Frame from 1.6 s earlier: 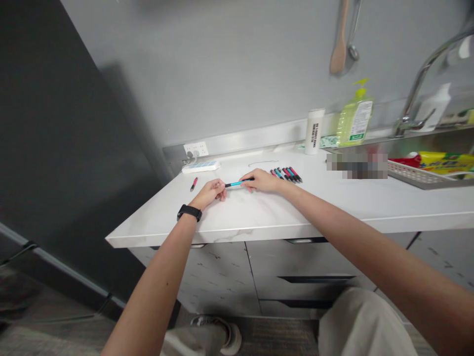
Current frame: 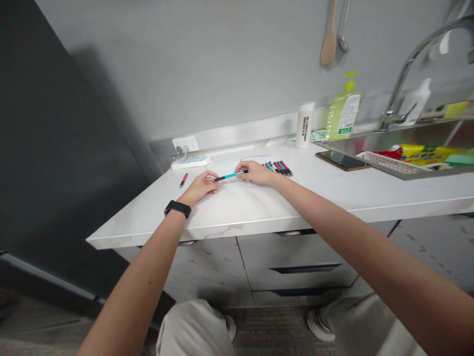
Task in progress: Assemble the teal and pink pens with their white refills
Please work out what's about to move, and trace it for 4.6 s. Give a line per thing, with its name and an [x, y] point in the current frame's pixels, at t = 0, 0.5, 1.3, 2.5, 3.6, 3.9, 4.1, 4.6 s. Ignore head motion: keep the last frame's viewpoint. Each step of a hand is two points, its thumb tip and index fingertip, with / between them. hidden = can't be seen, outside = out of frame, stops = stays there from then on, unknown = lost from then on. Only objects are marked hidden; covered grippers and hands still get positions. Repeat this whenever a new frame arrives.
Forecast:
teal pen barrel: [234, 174] [235, 176] [234, 175] [235, 175] [235, 170] [238, 171] [239, 171] [245, 175]
left hand: [223, 182]/[218, 180] [220, 178]/[217, 187] [218, 174]/[220, 186] [219, 177]/[217, 186] [213, 180]/[212, 181] [212, 180]/[210, 181] [212, 180]/[211, 180] [216, 184]/[215, 183]
right hand: [237, 178]/[236, 175] [237, 181]/[239, 176] [236, 181]/[240, 175] [237, 180]/[243, 174] [238, 170]/[242, 169] [242, 171]/[244, 169] stops

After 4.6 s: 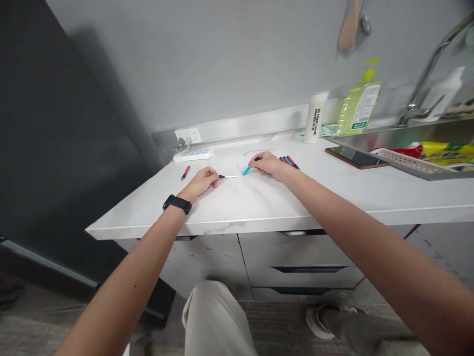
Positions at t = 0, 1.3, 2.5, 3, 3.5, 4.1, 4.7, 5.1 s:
white pen refill: [231, 176] [230, 176] [233, 175] [235, 165] [239, 166] [245, 158] [247, 177] [249, 184]
left hand: [218, 178]/[217, 177] [218, 177]/[215, 175] [225, 178]/[225, 176] [224, 178]/[221, 175] [223, 179]/[219, 177] [222, 183]/[220, 179] [230, 178]/[226, 175] [224, 155]/[223, 163]
right hand: [248, 167]/[251, 165] [254, 160]/[252, 159] [238, 177]/[237, 179] [243, 163]/[239, 163] [245, 160]/[244, 160] [247, 151]/[246, 153] [241, 166]/[241, 163] [241, 176]/[239, 178]

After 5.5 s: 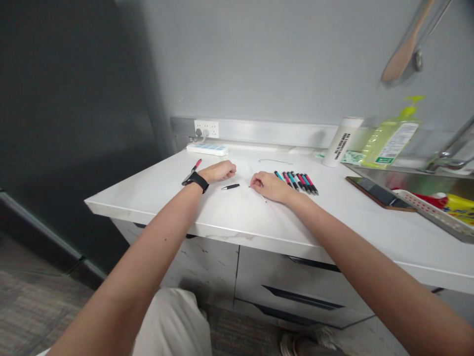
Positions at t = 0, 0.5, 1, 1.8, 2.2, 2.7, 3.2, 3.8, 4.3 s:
left hand: [235, 174]/[226, 172] [247, 178]/[247, 179] [245, 180]/[247, 181] [245, 180]/[244, 181] [244, 183]/[245, 183] [250, 180]/[241, 183] [256, 179]/[251, 180] [250, 172]/[243, 177] [245, 174]/[243, 174]
right hand: [254, 186]/[251, 187] [254, 177]/[251, 178] [253, 178]/[249, 178] [264, 181]/[258, 181] [261, 181]/[257, 182] [260, 179]/[258, 180] [258, 177]/[254, 174] [264, 180]/[261, 179] [263, 180]/[259, 179]

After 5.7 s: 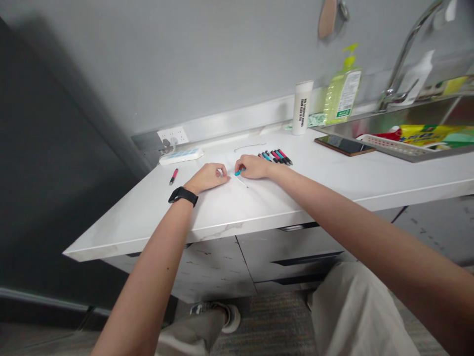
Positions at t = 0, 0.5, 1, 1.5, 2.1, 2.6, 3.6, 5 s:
black pen grip with tip: hidden [214, 184] [213, 174] [208, 175] [217, 175] [216, 175] [218, 178] [217, 181]
left hand: [230, 179]/[226, 180] [216, 182]/[208, 187] [217, 177]/[209, 180] [217, 176]/[210, 181] [221, 178]/[222, 177] [222, 179]/[222, 178] [220, 175]/[214, 182] [217, 177]/[216, 183]
right hand: [243, 173]/[236, 174] [245, 170]/[234, 169] [246, 167]/[236, 167] [244, 169]/[237, 172] [237, 171]/[230, 172] [228, 179]/[223, 181] [229, 177]/[225, 178] [235, 174]/[228, 178]

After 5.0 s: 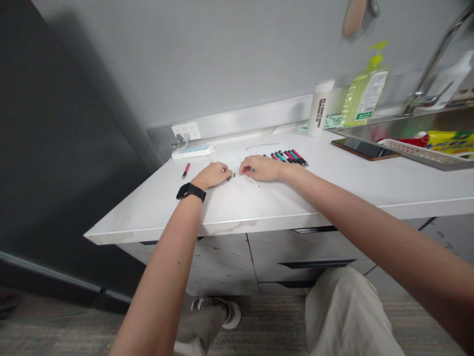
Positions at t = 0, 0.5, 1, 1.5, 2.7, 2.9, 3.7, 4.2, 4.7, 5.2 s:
white pen refill: hidden hidden [242, 172] hidden hidden hidden [235, 175] [231, 173] stops
left hand: [230, 173]/[228, 179] [231, 173]/[228, 179] [232, 171]/[227, 177] [229, 172]/[226, 174] [231, 175]/[237, 177] stops

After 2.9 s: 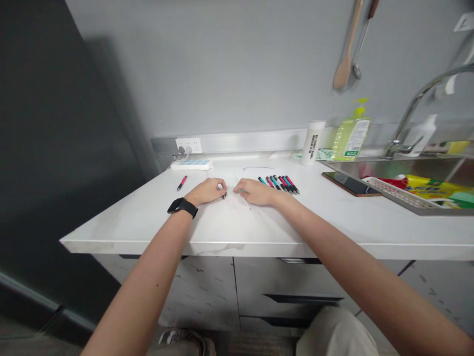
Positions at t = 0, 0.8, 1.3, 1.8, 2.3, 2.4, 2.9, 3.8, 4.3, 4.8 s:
left hand: [224, 192]/[228, 193] [224, 196]/[227, 195] [225, 197]/[229, 193] [225, 198]/[230, 194] [227, 197]/[230, 194] [226, 193]/[227, 189] [221, 194]/[219, 196] [226, 192]/[225, 194] [231, 195]/[232, 197] [230, 191]/[231, 192]
right hand: [243, 193]/[233, 193] [242, 194]/[234, 196] [243, 194]/[234, 197] [244, 193]/[235, 196] [242, 194]/[233, 196] [242, 194]/[234, 196] [237, 196]/[229, 199] [253, 185]/[247, 185] [253, 186]/[247, 186] [250, 191]/[247, 190]

